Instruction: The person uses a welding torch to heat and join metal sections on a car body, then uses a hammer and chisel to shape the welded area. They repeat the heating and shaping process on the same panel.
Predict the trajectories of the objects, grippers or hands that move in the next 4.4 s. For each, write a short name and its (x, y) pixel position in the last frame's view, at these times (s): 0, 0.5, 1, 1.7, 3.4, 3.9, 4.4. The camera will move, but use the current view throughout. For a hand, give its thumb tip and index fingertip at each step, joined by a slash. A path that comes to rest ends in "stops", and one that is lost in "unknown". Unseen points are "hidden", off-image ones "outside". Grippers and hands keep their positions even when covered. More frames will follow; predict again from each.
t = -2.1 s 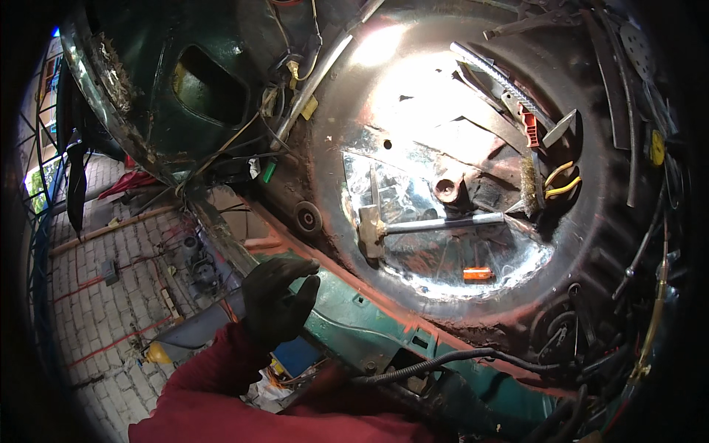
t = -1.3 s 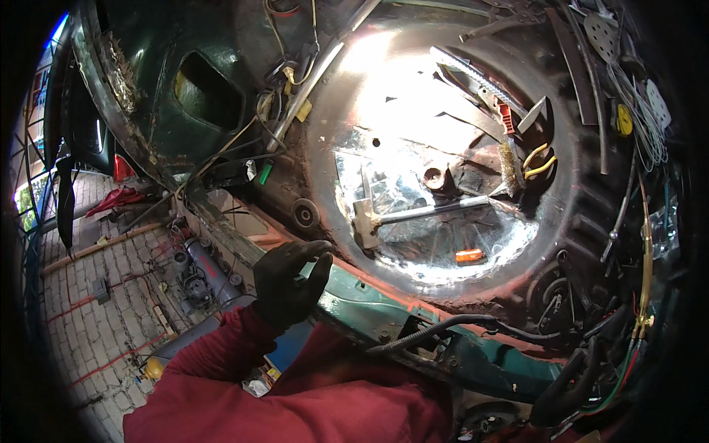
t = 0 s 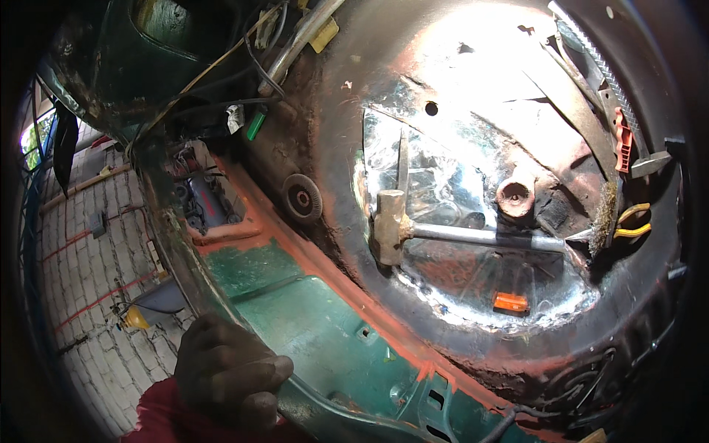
left hand: (270, 404)/(279, 368) (262, 419)/(266, 381) (255, 417)/(266, 377) (265, 397)/(273, 366) (264, 371)/(274, 358) (263, 366)/(275, 351) (268, 365)/(277, 345)

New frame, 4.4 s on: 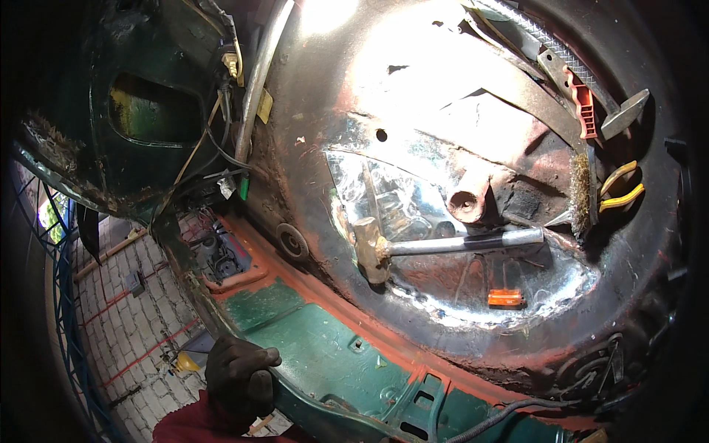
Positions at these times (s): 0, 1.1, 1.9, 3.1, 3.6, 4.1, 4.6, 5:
orange lighter: (505, 298) (505, 298) (505, 298) (537, 392) (212, 421) outside outside outside
left hand: (265, 371)/(269, 356) (269, 322)/(274, 314) (471, 280)/(474, 256) (529, 389)/(540, 364) (230, 423)/(233, 408) outside outside outside

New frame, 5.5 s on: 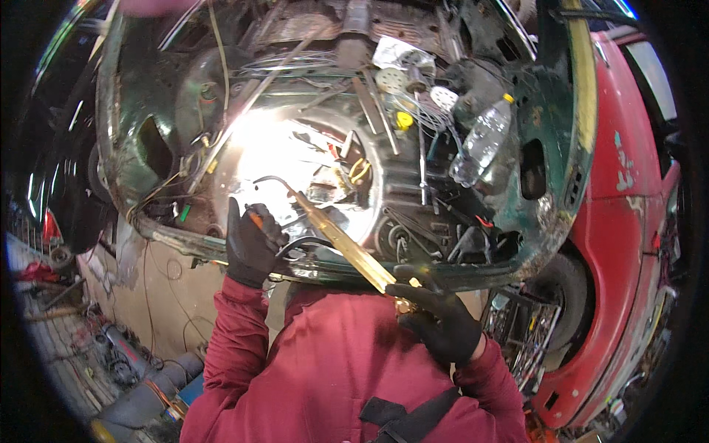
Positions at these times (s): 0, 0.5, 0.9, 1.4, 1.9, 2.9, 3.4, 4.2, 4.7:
brass welding torch: (354, 253) (376, 241) (383, 223) (388, 222) (398, 220) (406, 219) (405, 213) (469, 221) (483, 209)
orange lighter: (256, 219) (304, 204) (365, 222) (370, 221) (375, 221) (392, 254) (401, 272) (407, 194) (399, 193)
left hand: (233, 199)/(263, 213) (307, 218)/(314, 219) (391, 228)/(390, 234) (397, 229)/(393, 236) (399, 228)/(391, 224) (417, 285)/(431, 258) (419, 289)/(428, 261) (410, 195)/(402, 189) (424, 136)/(439, 106)
right hand: (402, 325)/(390, 290) (412, 307)/(403, 273) (425, 287)/(415, 255) (426, 295)/(434, 266) (434, 298)/(443, 270) (438, 283)/(444, 261) (433, 282)/(438, 263) (472, 270)/(468, 276) (504, 258)/(482, 264)

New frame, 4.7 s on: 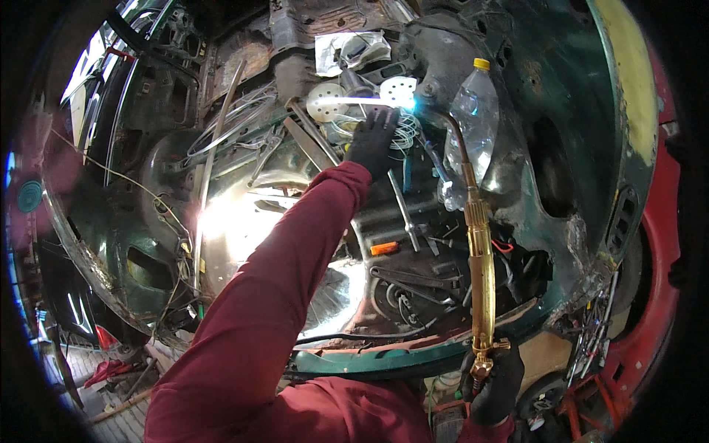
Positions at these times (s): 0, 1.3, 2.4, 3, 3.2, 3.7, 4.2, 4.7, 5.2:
brass welding torch: (482, 266) (457, 295) hidden (281, 254) (269, 243) (266, 249) (278, 266) (281, 276) (281, 278)
coil of filler wire: (401, 130) (263, 294) (208, 307) (212, 321) (216, 328) (229, 339) stops
left hand: (392, 155)/(393, 110) (251, 316)/(266, 309) (210, 316)/(219, 307) (201, 307)/(211, 302) (205, 313)/(212, 309) (207, 318)/(219, 315) (212, 316)/(223, 312) stops
right hand: (510, 343)/(484, 346) (490, 368)/(472, 368) unknown

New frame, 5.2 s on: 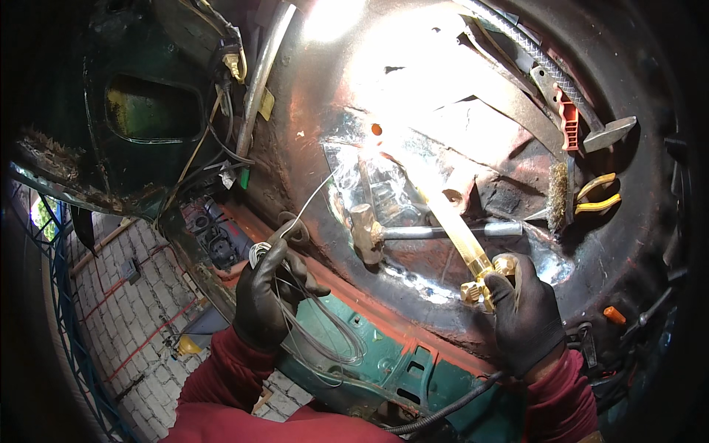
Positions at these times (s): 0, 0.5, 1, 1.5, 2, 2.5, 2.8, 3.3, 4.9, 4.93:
brass welding torch: (452, 221) (453, 222) (479, 218) (462, 224) (438, 225) (442, 225) (454, 226) (452, 232) (371, 394) (368, 389)
coil of filler wire: (304, 310) (303, 302) (259, 295) (284, 286) (296, 286) (299, 284) (299, 286) (295, 302) (348, 380) (347, 378)
left hand: (274, 245)/(295, 225) (272, 241)/(289, 221) (274, 263)/(284, 202) (310, 259)/(322, 235) (313, 264)/(328, 239) (314, 266)/(329, 242) (316, 267)/(330, 240) (293, 265)/(300, 235) (353, 374)/(380, 372) (353, 380)/(380, 373)
right hand: (493, 277)/(499, 269) (494, 275)/(501, 270) (529, 275)/(527, 268) (500, 282)/(508, 270) (468, 291)/(487, 274) (471, 288)/(488, 273) (476, 289)/(494, 269) (475, 300)/(499, 271) (607, 170)/(590, 136) (604, 159)/(587, 128)

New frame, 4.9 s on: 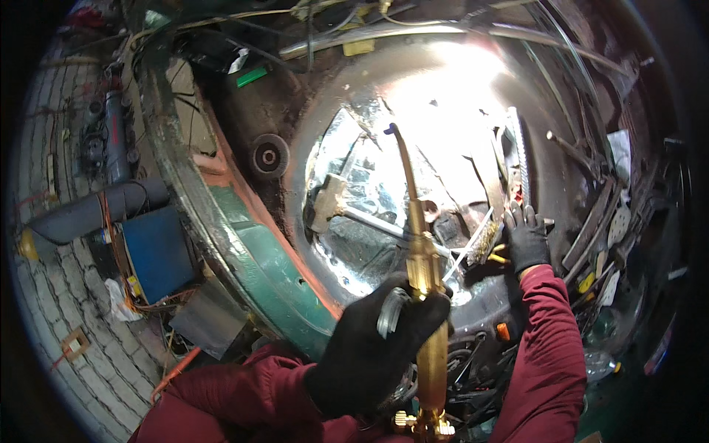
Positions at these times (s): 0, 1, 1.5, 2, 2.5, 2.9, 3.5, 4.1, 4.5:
brass welding torch: (430, 316) (458, 316) (459, 309) (465, 309) (445, 307) (444, 307) (446, 298) (438, 300) (456, 287)
coil of filler wire: (392, 315) (424, 337) (424, 343) (427, 340) (412, 336) (410, 331) (415, 328) (408, 313) (419, 277)
red-handled flat metal tool: (517, 195) (394, 210) (380, 154) (382, 157) (375, 172) (382, 171) (385, 179) (421, 228) (465, 293)
left hand: (434, 300)/(432, 302) (453, 341)/(464, 322) (458, 352)/(457, 327) (458, 345)/(459, 324) (443, 333)/(447, 317) (447, 334)/(452, 318) (449, 337)/(452, 318) (442, 303)/(447, 296) (460, 281)/(456, 279)
right hand: (511, 235)/(508, 214) (406, 250)/(414, 234) (388, 186)/(397, 162) (398, 186)/(394, 156) (403, 207)/(396, 178) (402, 202)/(397, 173) (407, 207)/(400, 178) (477, 282)/(490, 264) (498, 374)/(482, 336)

